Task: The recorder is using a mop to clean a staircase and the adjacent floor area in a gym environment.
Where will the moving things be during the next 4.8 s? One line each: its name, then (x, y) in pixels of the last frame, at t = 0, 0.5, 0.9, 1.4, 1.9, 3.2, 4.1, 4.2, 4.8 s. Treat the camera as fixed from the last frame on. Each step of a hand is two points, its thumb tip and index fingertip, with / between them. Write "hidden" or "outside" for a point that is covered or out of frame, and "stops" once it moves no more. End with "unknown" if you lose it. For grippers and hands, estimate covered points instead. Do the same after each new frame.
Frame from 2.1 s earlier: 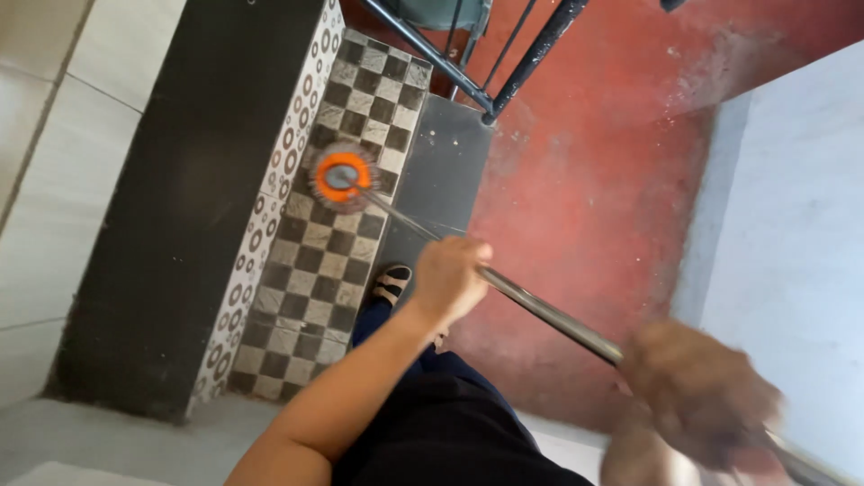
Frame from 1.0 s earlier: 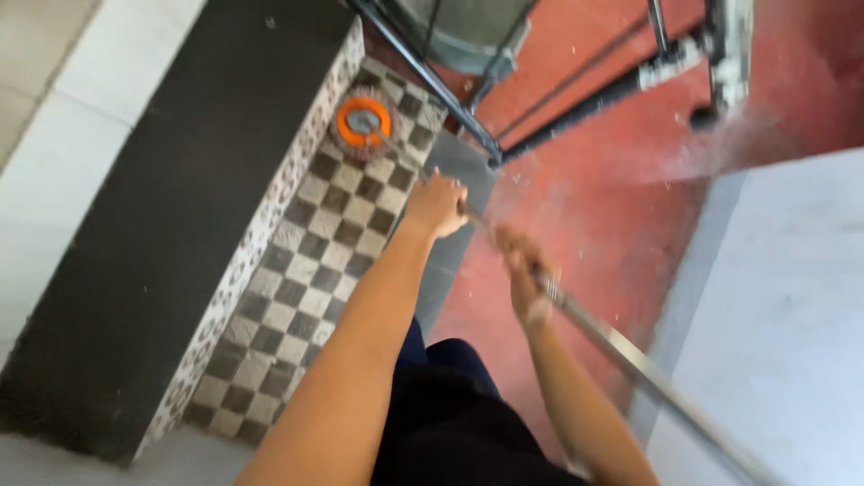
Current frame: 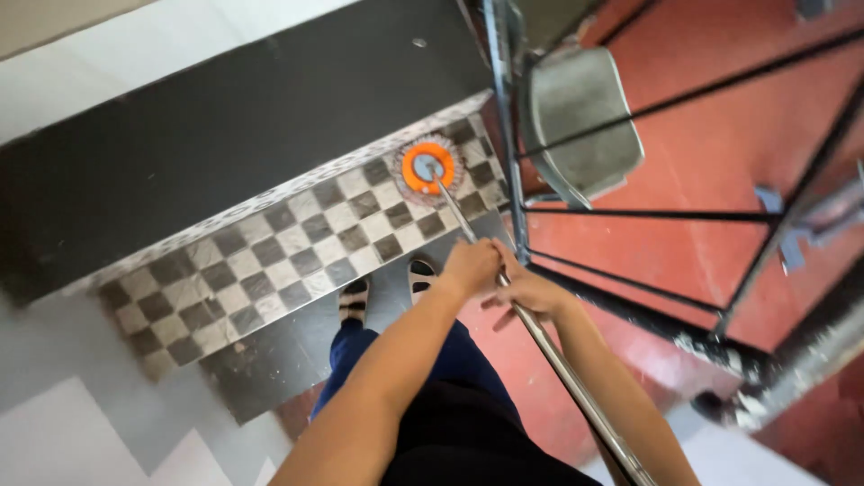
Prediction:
orange round-head mop with metal handle: (428, 167) (254, 249) (95, 327) (99, 335) (246, 283) (236, 321) (86, 403) (78, 403) (128, 358)
left hand: (493, 278)/(491, 258) (380, 322)/(374, 311) (253, 344)/(249, 345) (257, 345)/(258, 342) (407, 298)/(404, 291) (393, 315)/(392, 312) (253, 373)/(255, 372) (246, 368)/(248, 364) (288, 345)/(294, 346)
right hand: (490, 309)/(491, 240) (361, 367)/(331, 300) (233, 391)/(180, 362) (257, 378)/(209, 345) (408, 352)/(393, 300) (398, 352)/(387, 307) (245, 400)/(228, 360) (234, 393)/(218, 357) (295, 372)/(277, 332)

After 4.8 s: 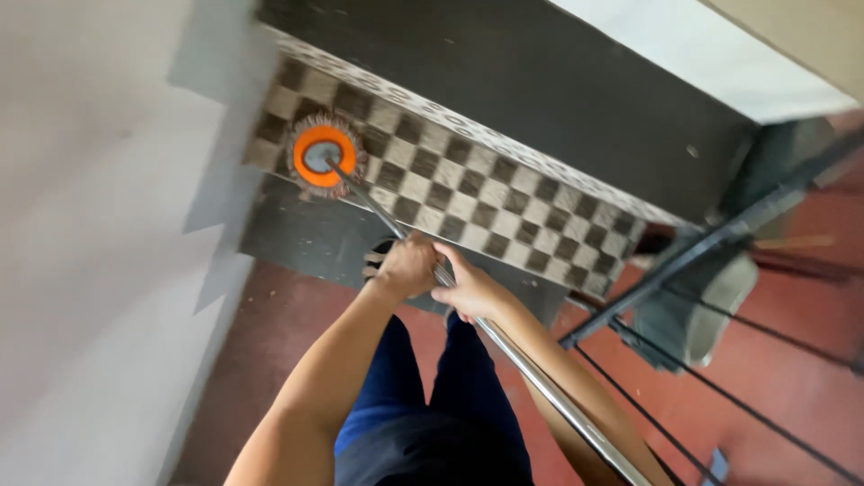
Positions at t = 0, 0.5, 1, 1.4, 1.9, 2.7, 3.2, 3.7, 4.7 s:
orange round-head mop with metal handle: (324, 155) (557, 259) (391, 179) (337, 145) (572, 210) (313, 107) (269, 103) (295, 229) (270, 243)
left hand: (433, 266)/(433, 270) (599, 416)/(594, 410) (464, 310)/(471, 308) (405, 257)/(395, 229) (595, 325)/(581, 318) (389, 222)/(390, 210) (371, 213)/(370, 196) (384, 285)/(384, 278) (336, 303)/(341, 298)
right hand: (438, 296)/(441, 250) (613, 448)/(622, 409) (463, 339)/(475, 288) (424, 293)/(427, 252) (607, 386)/(608, 364) (404, 269)/(408, 241) (381, 257)/(386, 227) (408, 343)/(409, 312) (351, 347)/(360, 323)

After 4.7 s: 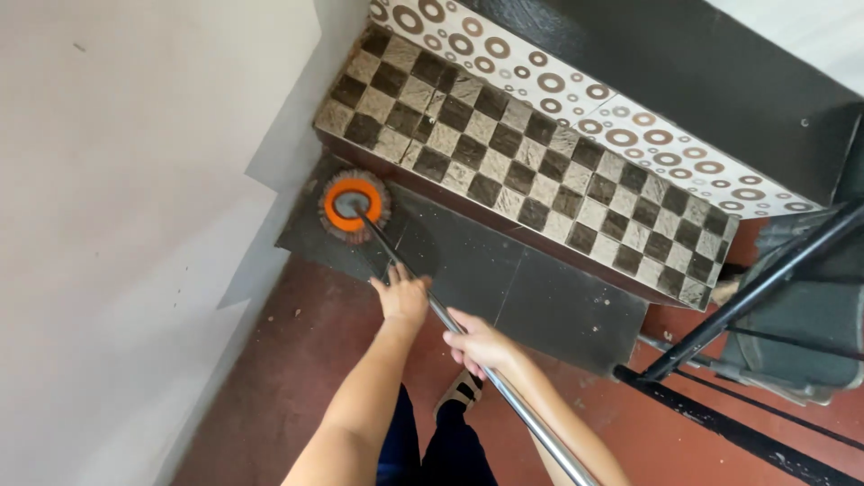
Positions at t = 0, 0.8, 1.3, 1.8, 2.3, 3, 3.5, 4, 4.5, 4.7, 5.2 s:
orange round-head mop with metal handle: (352, 204) (554, 282) (542, 287) (331, 233) (375, 276) (570, 343) (370, 251) (390, 263) (605, 372) (612, 374) (614, 355)
left hand: (419, 289)/(420, 287) (591, 393)/(580, 379) (575, 389)/(567, 375) (410, 311)/(410, 312) (448, 355)/(443, 351) (603, 461)/(594, 447) (438, 347)/(428, 335) (446, 347)/(435, 339) outside/(597, 473) outside/(603, 477) (616, 477)/(611, 462)
right hand: (448, 335)/(452, 312) (640, 468)/(633, 436) (627, 466)/(619, 431) (450, 363)/(444, 334) (494, 416)/(488, 384) outside (473, 398)/(469, 367) (486, 411)/(481, 381) outside outside outside

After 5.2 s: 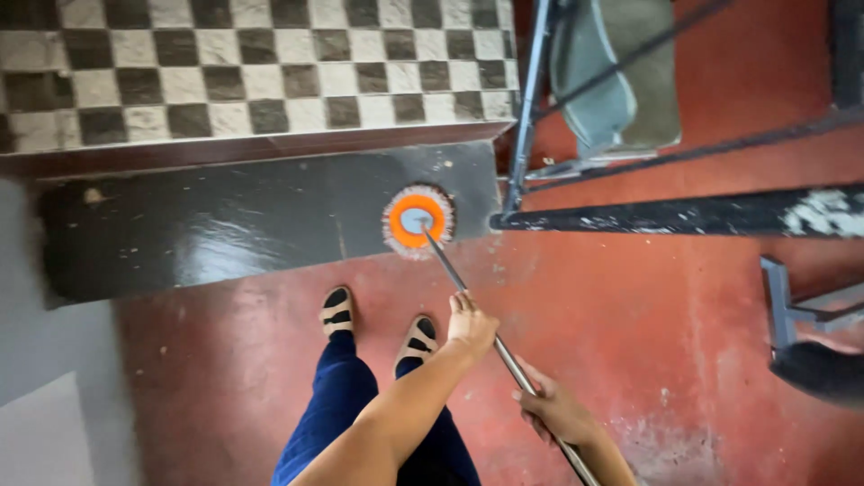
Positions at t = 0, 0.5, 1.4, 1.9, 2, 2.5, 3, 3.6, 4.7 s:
orange round-head mop with metal handle: (417, 220) (103, 243) (159, 223) outside outside (167, 199) outside outside outside
left hand: (485, 329)/(480, 317) (259, 294)/(255, 293) (320, 248)/(323, 248) (191, 213)/(200, 207) (196, 212)/(201, 203) (332, 213)/(330, 210) (163, 291)/(179, 282) (186, 319)/(163, 294) (213, 307)/(219, 306)
right hand: (518, 398)/(510, 360) (281, 327)/(278, 297) (343, 277)/(340, 253) (200, 219)/(199, 202) (206, 215)/(204, 201) (365, 227)/(358, 210) (186, 307)/(182, 286) (195, 329)/(195, 299) outside

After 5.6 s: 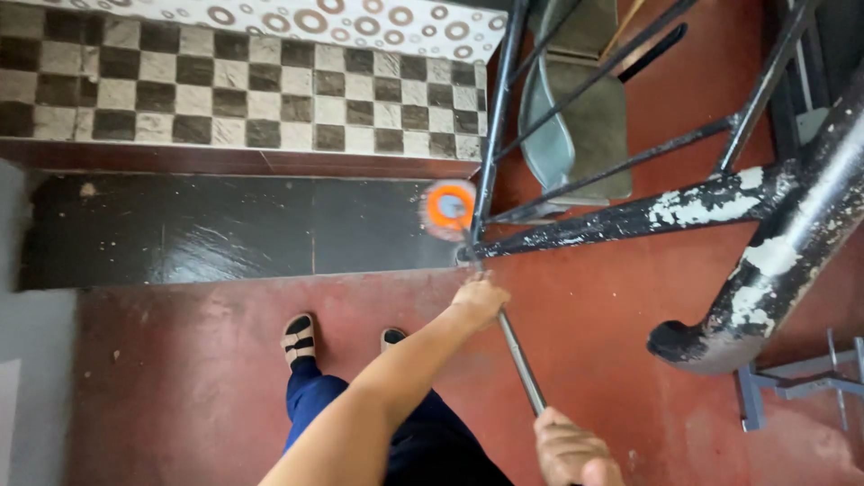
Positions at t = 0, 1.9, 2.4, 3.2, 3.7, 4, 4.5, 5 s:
orange round-head mop with metal handle: (451, 207) (458, 232) (446, 227) (114, 452) outside outside outside outside
left hand: (487, 306)/(493, 306) (485, 323)/(489, 325) (479, 329)/(482, 332) (297, 409)/(299, 411) (190, 422)/(162, 385) outside/(270, 472) (570, 482)/outside (424, 434)/(428, 447)
right hand: (577, 460)/(578, 485) outside outside outside outside outside (581, 361)/(574, 364) outside

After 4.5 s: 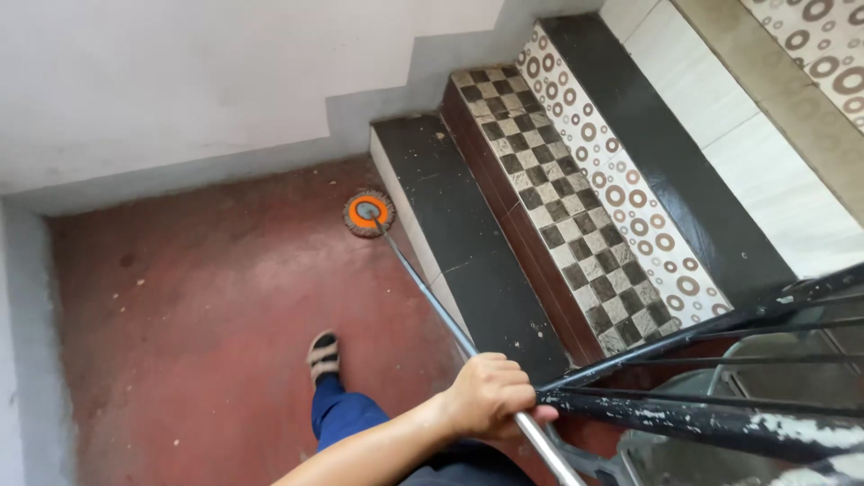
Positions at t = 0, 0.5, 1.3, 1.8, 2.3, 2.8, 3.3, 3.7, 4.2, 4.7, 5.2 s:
orange round-head mop with metal handle: (367, 212) (353, 230) (347, 252) (332, 261) (297, 278) (95, 287) outside outside (366, 345) outside outside
left hand: (553, 408)/(511, 408) (474, 324)/(462, 334) (478, 353)/(475, 366) (463, 338)/(465, 347) (446, 356)/(443, 364) (323, 359)/(319, 376) (127, 366)/(124, 395) (272, 354)/(262, 378) (521, 417)/(519, 430) outside outside
right hand: (571, 477)/(563, 472) outside outside outside outside outside outside outside outside outside unknown

